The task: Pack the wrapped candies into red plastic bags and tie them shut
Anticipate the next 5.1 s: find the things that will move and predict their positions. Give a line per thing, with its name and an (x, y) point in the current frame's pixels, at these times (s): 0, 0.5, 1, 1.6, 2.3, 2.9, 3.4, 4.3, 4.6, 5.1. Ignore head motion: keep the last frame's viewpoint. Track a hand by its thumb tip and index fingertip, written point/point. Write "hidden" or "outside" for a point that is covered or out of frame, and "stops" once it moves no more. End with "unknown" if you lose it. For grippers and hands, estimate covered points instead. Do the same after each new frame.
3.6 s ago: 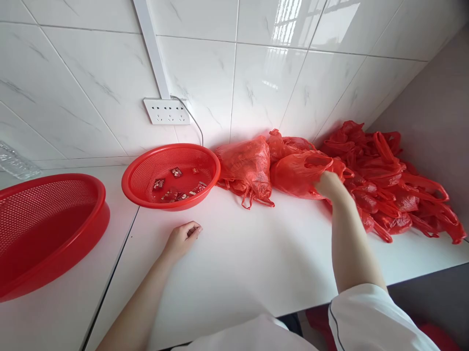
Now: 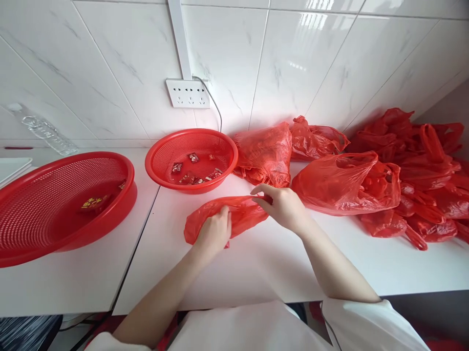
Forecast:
red plastic bag: (224, 216) (227, 218) (227, 222) (223, 228) (224, 225) (216, 223) (215, 217) (221, 216) stops
red plastic colander basket: (192, 161) (192, 161) (192, 161) (192, 161) (192, 161) (192, 161) (192, 161) (189, 140) (210, 141) (223, 146)
red and white wrapped candy: hidden hidden hidden hidden hidden hidden hidden (211, 167) (211, 167) (234, 178)
left hand: (229, 215)/(229, 218) (224, 232)/(226, 225) (198, 230)/(194, 236) (207, 239)/(219, 227) (213, 227)/(221, 211) (206, 203)/(207, 205) (187, 188)/(196, 189) (189, 194)/(188, 188) (201, 200)/(203, 195) (205, 202)/(207, 195)
right hand: (258, 198)/(253, 195) (238, 227)/(231, 230) (242, 224)/(244, 222) (244, 223)/(234, 226) (237, 222)/(223, 219) (245, 226)/(225, 200) (226, 229)/(219, 230) (228, 179)/(221, 174) (226, 185)/(227, 172) (238, 188)/(234, 181)

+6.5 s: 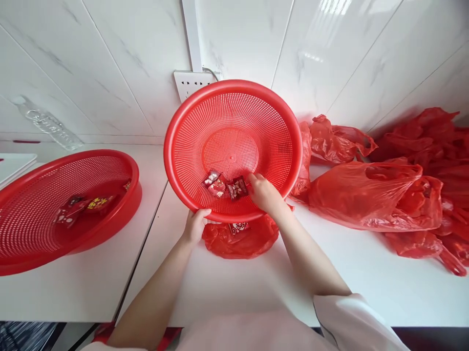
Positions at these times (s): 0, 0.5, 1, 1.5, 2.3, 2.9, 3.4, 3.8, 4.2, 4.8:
red plastic colander basket: (233, 151) (211, 145) (238, 146) (208, 141) (224, 146) (215, 144) (205, 139) (244, 149) (220, 146) (201, 140)
small orange-red wrapped candy: (249, 181) (239, 189) (253, 239) stops
dark red wrapped candy: (237, 188) (237, 188) (240, 186) (244, 182) (232, 236) stops
dark red wrapped candy: hidden hidden hidden (225, 188) (237, 192) (244, 197) (236, 221) stops
red wrapped candy: (218, 187) (218, 187) (218, 187) (218, 187) (218, 187) (218, 187) (218, 187) (230, 192) (237, 195) (245, 219)
left hand: (211, 209)/(212, 203) (201, 203)/(201, 196) (213, 211)/(215, 204) (201, 203)/(199, 192) (209, 207)/(212, 202) (206, 205)/(207, 202) (204, 204)/(204, 198) (219, 214)/(223, 207) (204, 205)/(206, 198) (199, 202)/(195, 191)
right hand: (254, 189)/(247, 183) (243, 190)/(241, 185) (242, 189)/(246, 178) (245, 184)/(240, 177) (234, 198)/(232, 189) (244, 188)/(236, 185) (243, 185)/(237, 183) (229, 205)/(224, 188) (237, 206)/(229, 200) (241, 199)/(235, 201)

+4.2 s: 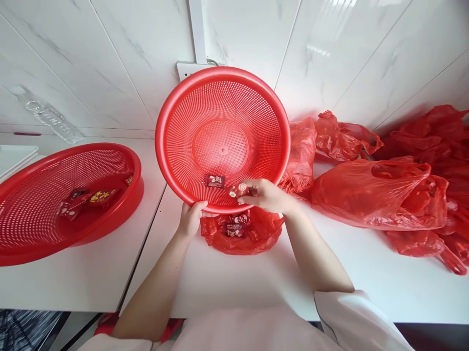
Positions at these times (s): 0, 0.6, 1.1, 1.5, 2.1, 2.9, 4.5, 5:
red plastic colander basket: (223, 140) (204, 134) (246, 132) (219, 132) (182, 125) (284, 58) (6, 254) (33, 213)
red plastic colander basket: (67, 202) (67, 202) (67, 202) (67, 202) (67, 202) (48, 207) (203, 163) (204, 163)
red wrapped candy: (240, 190) (248, 214) (248, 214) (248, 214) (248, 214) hidden hidden hidden
dark red and white wrapped candy: (215, 181) (215, 181) (224, 183) (233, 192) (229, 232) (229, 232) hidden hidden
left hand: (207, 200)/(208, 193) (201, 197)/(197, 186) (219, 207)/(221, 197) (207, 201)/(208, 194) (191, 194)/(185, 179) (161, 193)/(129, 187) (204, 195)/(184, 182) (198, 194)/(193, 193)
right hand: (239, 202)/(232, 195) (244, 194)/(237, 197) (225, 201)/(220, 183) (238, 190)/(229, 187) (247, 192)/(234, 173) (290, 161)/(300, 151) (120, 247)/(122, 227) (118, 248)/(104, 223)

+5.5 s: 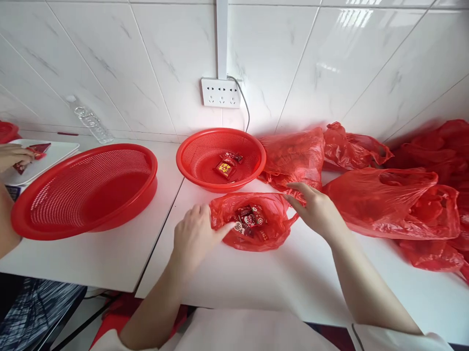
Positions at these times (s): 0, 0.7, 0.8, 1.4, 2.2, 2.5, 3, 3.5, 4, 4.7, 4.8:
red plastic bag: (251, 221) (281, 189) (282, 189) (250, 202) (269, 199) (268, 202) (266, 206) (267, 212) (281, 224) outside outside
left hand: (227, 219)/(211, 218) (209, 139)/(207, 116) (241, 159)/(228, 117) (257, 167)/(264, 181) (257, 184)/(262, 191) (261, 181)/(269, 180) (233, 184)/(241, 175) (227, 200)/(228, 191) (202, 191)/(209, 192) (213, 193)/(217, 196) (214, 193)/(218, 196)
right hand: (285, 199)/(286, 187) (347, 134)/(354, 133) (327, 138)/(328, 139) (275, 176)/(272, 175) (270, 179)/(257, 168) (268, 175)/(270, 173) (304, 183)/(305, 175) (313, 197)/(303, 195) (284, 212)/(270, 204) outside outside

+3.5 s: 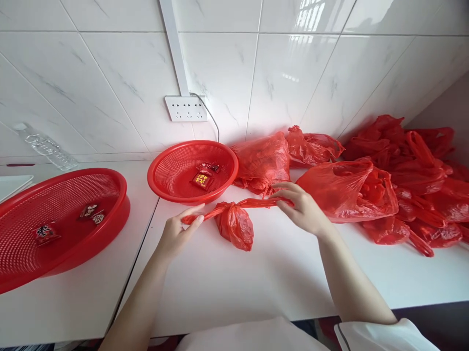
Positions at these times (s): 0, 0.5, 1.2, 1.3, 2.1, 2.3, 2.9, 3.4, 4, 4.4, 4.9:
red plastic bag: (234, 224) (251, 233) outside outside stops
red plastic bag: hidden hidden hidden hidden hidden hidden (371, 132) (321, 89) (254, 194) (233, 187) (247, 224)
large red bag stuffed with bags: (347, 191) (347, 191) (347, 191) (347, 191) (347, 191) (337, 196) (344, 181) stops
left hand: (200, 218)/(202, 207) (175, 211)/(184, 211) (189, 211)/(194, 213) (190, 211)/(195, 213) (192, 214)/(197, 217) (195, 216)/(200, 219) (196, 215)/(201, 219) (204, 216)/(207, 215) (237, 216)/(234, 207) (193, 202)/(202, 203) (204, 212)/(206, 207)
right hand: (279, 201)/(271, 201) (258, 220)/(244, 213) (416, 173)/(426, 171) (408, 174)/(413, 172) (332, 167)/(333, 165) (334, 171)/(334, 173) (398, 96)/(385, 98) (358, 89)/(349, 72) (291, 99)/(273, 131) (277, 186)/(278, 135) (268, 199)/(255, 186)

